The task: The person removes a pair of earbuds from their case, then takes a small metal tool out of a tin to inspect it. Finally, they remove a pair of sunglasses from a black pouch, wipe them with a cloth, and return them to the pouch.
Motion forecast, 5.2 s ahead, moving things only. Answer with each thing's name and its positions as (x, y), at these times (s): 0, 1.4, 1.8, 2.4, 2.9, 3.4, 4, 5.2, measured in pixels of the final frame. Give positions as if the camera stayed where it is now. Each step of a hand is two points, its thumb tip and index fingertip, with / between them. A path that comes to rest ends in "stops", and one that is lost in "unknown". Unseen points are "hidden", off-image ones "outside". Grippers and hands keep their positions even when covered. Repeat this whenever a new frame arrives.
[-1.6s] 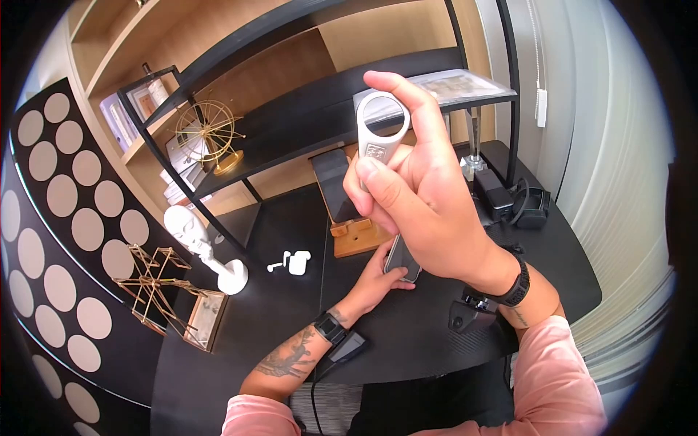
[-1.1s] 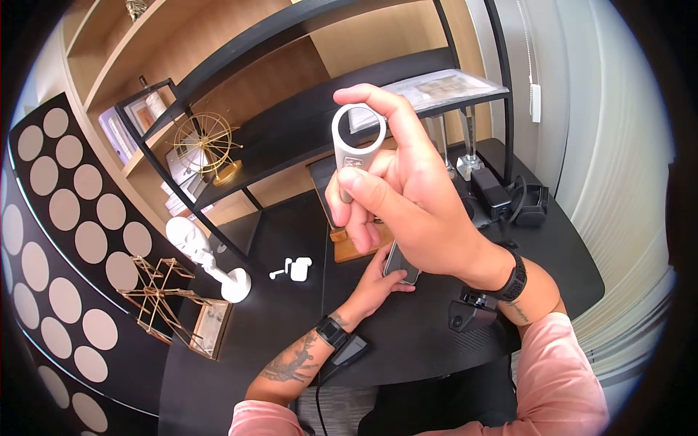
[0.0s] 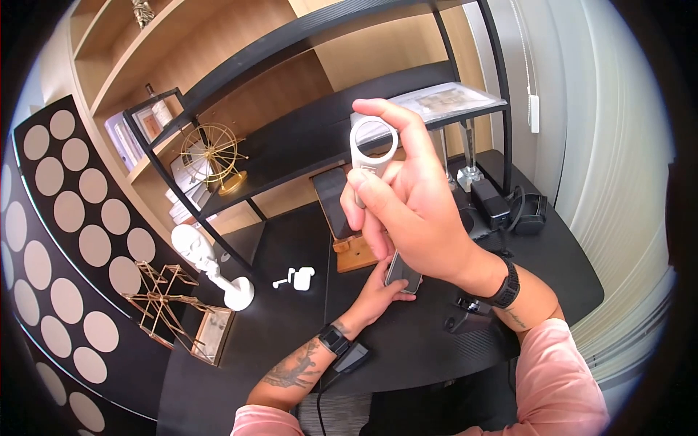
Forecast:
silver ring-shaped metal tool: (370, 159) (360, 165) (365, 165) (359, 169) (354, 172) (340, 172) (339, 177) (348, 197)
right hand: (357, 181)/(358, 107) (360, 187)/(348, 114) (364, 177)/(350, 114) (353, 178)/(344, 117) (351, 188)/(336, 126) (343, 195)/(333, 127) (343, 201)/(327, 134) (343, 216)/(326, 160)

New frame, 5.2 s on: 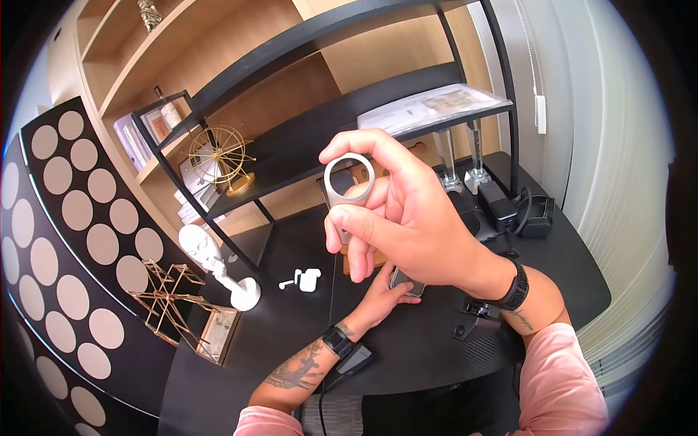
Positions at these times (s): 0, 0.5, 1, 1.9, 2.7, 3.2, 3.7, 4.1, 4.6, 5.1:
silver ring-shaped metal tool: (347, 196) (345, 182) (333, 189) (343, 187) (346, 173) (341, 179) (339, 179) (346, 191) (349, 191) (333, 215)
small rectangular metal tin: (408, 282) (409, 281) (409, 281) (409, 281) (410, 279) (409, 280) (409, 281) (409, 281) (411, 274) (412, 268)
right hand: (342, 215)/(326, 160) (346, 203)/(326, 136) (346, 207)/(319, 141) (347, 200)/(323, 143) (353, 189)/(335, 127) (354, 201)/(329, 137) (351, 193)/(328, 134) (346, 204)/(325, 152) (347, 207)/(328, 152) (329, 212)/(314, 185)

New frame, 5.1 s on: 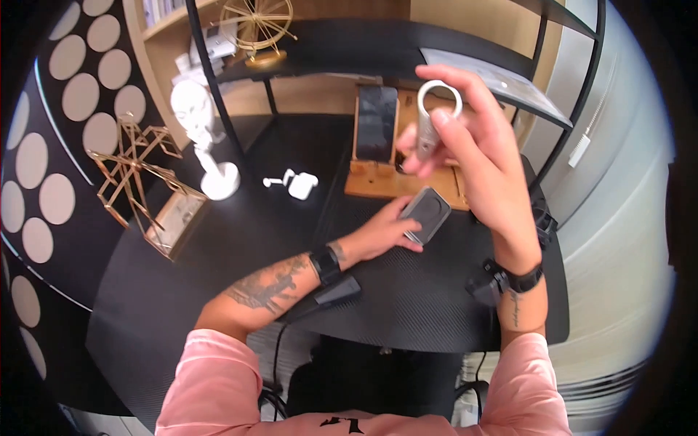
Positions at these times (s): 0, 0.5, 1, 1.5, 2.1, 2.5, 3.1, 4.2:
silver ring-shaped metal tool: (433, 118) (438, 191) (430, 204) (424, 208) (390, 207) (269, 204) (242, 201) (281, 223)
small rectangular metal tin: (424, 216) (420, 212) (418, 213) (417, 217) (384, 210) (271, 213) (245, 211) (240, 211)
left hand: (419, 224)/(424, 201) (411, 210)/(424, 200) (418, 215)/(424, 203) (421, 217)/(426, 207) (386, 212)/(383, 199) (273, 211)/(265, 201) (246, 208)/(237, 196) (284, 211)/(279, 206)
right hand: (438, 112)/(421, 76) (435, 183)/(436, 181) (439, 198)/(443, 192) (433, 213)/(428, 194) (446, 205)/(444, 194) (441, 212)/(438, 205) (465, 268)/(465, 232) (576, 424)/(583, 401)

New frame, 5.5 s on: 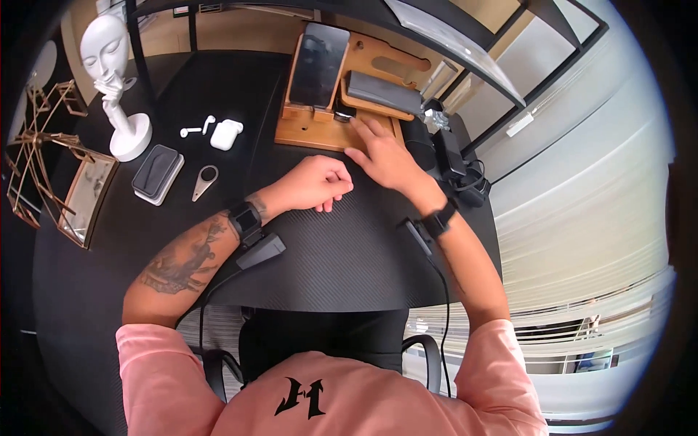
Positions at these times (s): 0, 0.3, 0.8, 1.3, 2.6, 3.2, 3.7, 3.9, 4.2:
compact dark electric shaver body: (344, 114) (344, 114) (346, 125) (363, 134) (352, 168) (353, 186) (355, 206) (353, 205) (357, 192)
right hand: (352, 155)/(356, 125) (342, 149)/(352, 118) (343, 133)/(345, 112) (359, 140)/(366, 124) (376, 162)/(364, 158) (371, 160)/(360, 171) (354, 222)/(356, 192) (351, 224)/(352, 195) (356, 192)/(358, 179)

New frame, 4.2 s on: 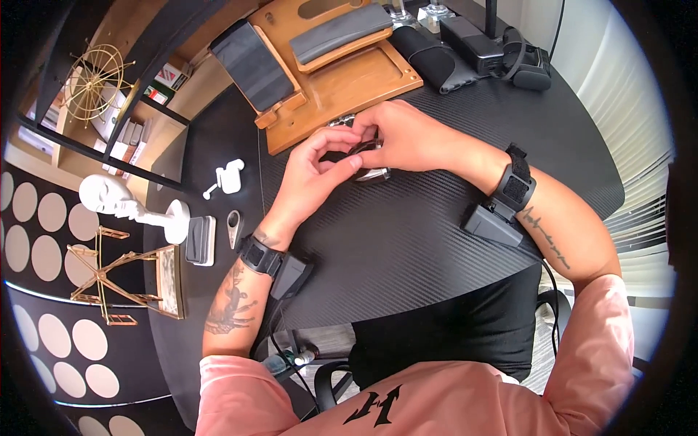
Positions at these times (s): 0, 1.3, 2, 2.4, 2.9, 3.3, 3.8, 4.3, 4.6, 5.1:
compact dark electric shaver body: (369, 158) (349, 140) (349, 143) (347, 142) stops
left hand: (355, 159)/(354, 134) (333, 137)/(346, 131) (334, 138)/(347, 139) (349, 153)/(347, 138) (347, 152)/(346, 138) (347, 151)/(344, 132) (330, 142)/(338, 126) stops
right hand: (356, 163)/(359, 143) (345, 145)/(349, 131) (350, 137)/(345, 131) (350, 139)/(345, 130) (349, 141)/(344, 129) (349, 148)/(342, 120) (355, 149)/(349, 126) stops

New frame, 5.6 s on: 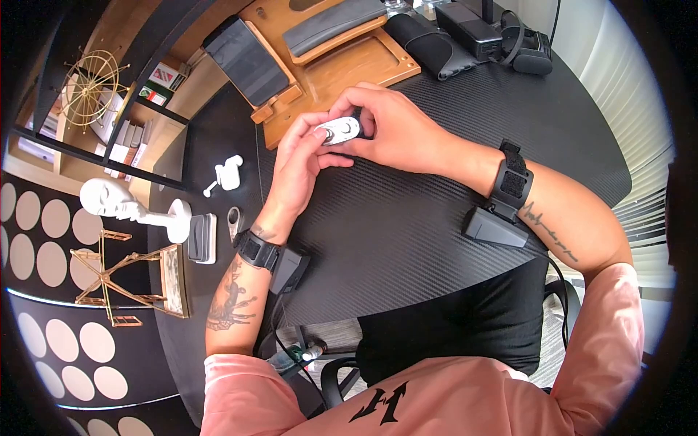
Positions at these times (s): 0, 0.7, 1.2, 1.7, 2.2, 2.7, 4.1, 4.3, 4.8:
right hand: (350, 142)/(343, 118) (338, 123)/(335, 119) stops

